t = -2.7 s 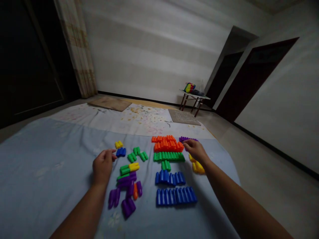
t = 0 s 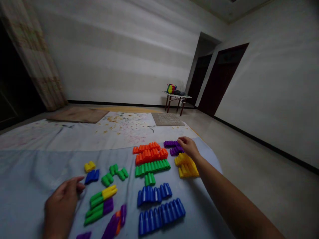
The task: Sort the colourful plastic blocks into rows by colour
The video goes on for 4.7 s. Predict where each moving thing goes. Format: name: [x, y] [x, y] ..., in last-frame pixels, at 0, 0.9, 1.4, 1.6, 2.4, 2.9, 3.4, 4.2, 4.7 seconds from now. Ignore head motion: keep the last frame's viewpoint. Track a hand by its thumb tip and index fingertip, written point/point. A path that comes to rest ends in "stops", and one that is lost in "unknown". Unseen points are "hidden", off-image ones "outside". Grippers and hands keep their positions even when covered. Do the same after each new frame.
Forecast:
blue block: [92, 177] [92, 177] [92, 177] [92, 177] [93, 176] [124, 187] [128, 193] [152, 173] [162, 189]
right hand: [178, 141]/[178, 141] [172, 168]/[168, 167] [171, 172]/[167, 171] [171, 173]/[167, 171] [169, 174]/[165, 172] [169, 174]/[165, 173] [157, 179]/[153, 177] [154, 183]/[146, 169] [165, 198]/[155, 183]

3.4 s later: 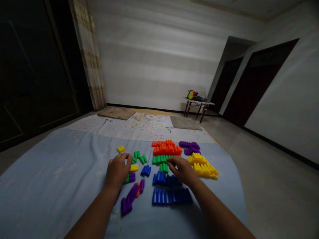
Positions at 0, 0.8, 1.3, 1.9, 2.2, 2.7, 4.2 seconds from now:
blue block: [146, 171] [166, 160] [173, 175] [171, 177] hidden hidden hidden
left hand: [132, 156]/[131, 159] [122, 156]/[124, 158] stops
right hand: [169, 165]/[166, 163] [166, 166]/[161, 155] [175, 182]/[168, 169] [173, 182]/[168, 171] [163, 179]/[159, 169] [155, 195]/[150, 185] [166, 207]/[156, 191]

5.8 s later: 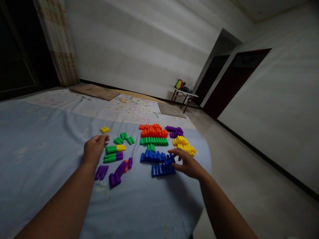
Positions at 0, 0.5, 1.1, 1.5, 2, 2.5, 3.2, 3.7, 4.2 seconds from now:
green block: [111, 149] [111, 149] [111, 149] [111, 149] [111, 149] [108, 151] [126, 140] [130, 136] [135, 132]
long row of blue blocks: [164, 170] [163, 169] [163, 169] [155, 171] stops
left hand: [107, 136]/[108, 137] [107, 136]/[109, 137] [106, 136]/[109, 138] [106, 136]/[108, 138] [101, 135]/[105, 136] [95, 136]/[101, 136] [105, 132]/[109, 134] [127, 136]/[127, 135] [132, 135]/[130, 134]
right hand: [174, 165]/[167, 153] [172, 172]/[167, 158] [174, 178]/[170, 163] [166, 178]/[163, 163] [145, 162]/[143, 154] [112, 156]/[106, 148] [128, 138]/[122, 140] [136, 133]/[135, 133] [133, 138]/[137, 132]

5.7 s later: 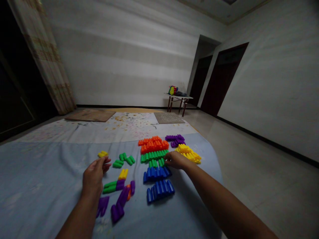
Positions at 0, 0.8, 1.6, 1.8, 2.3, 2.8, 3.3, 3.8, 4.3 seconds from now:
left hand: [106, 159]/[106, 159] [107, 158]/[107, 158] [149, 174]/[148, 171] [149, 172]/[148, 172] [134, 158]/[132, 159] [147, 173]/[151, 167] [146, 183]/[157, 173] [147, 185]/[158, 177] [149, 186]/[158, 180]
right hand: [167, 164]/[164, 162] [167, 167]/[167, 169] [168, 170]/[170, 173] [168, 171]/[170, 173] [170, 163]/[173, 168] [170, 161]/[172, 167] [170, 162]/[172, 167] [166, 169]/[162, 165] [166, 174]/[162, 173]

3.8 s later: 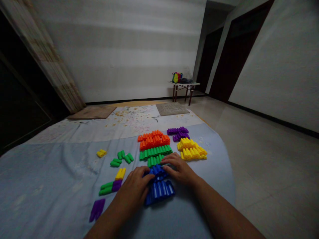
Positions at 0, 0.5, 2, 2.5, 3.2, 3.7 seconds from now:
left hand: [144, 187]/[156, 177] [145, 188]/[156, 181] [115, 163]/[114, 165] [124, 170]/[121, 166] [97, 162]/[102, 164] [94, 164]/[101, 166]
right hand: [165, 168]/[161, 164] [164, 175]/[160, 173] [170, 159]/[169, 163] [172, 158]/[170, 161] [159, 162]/[157, 161] [125, 179]/[124, 168]

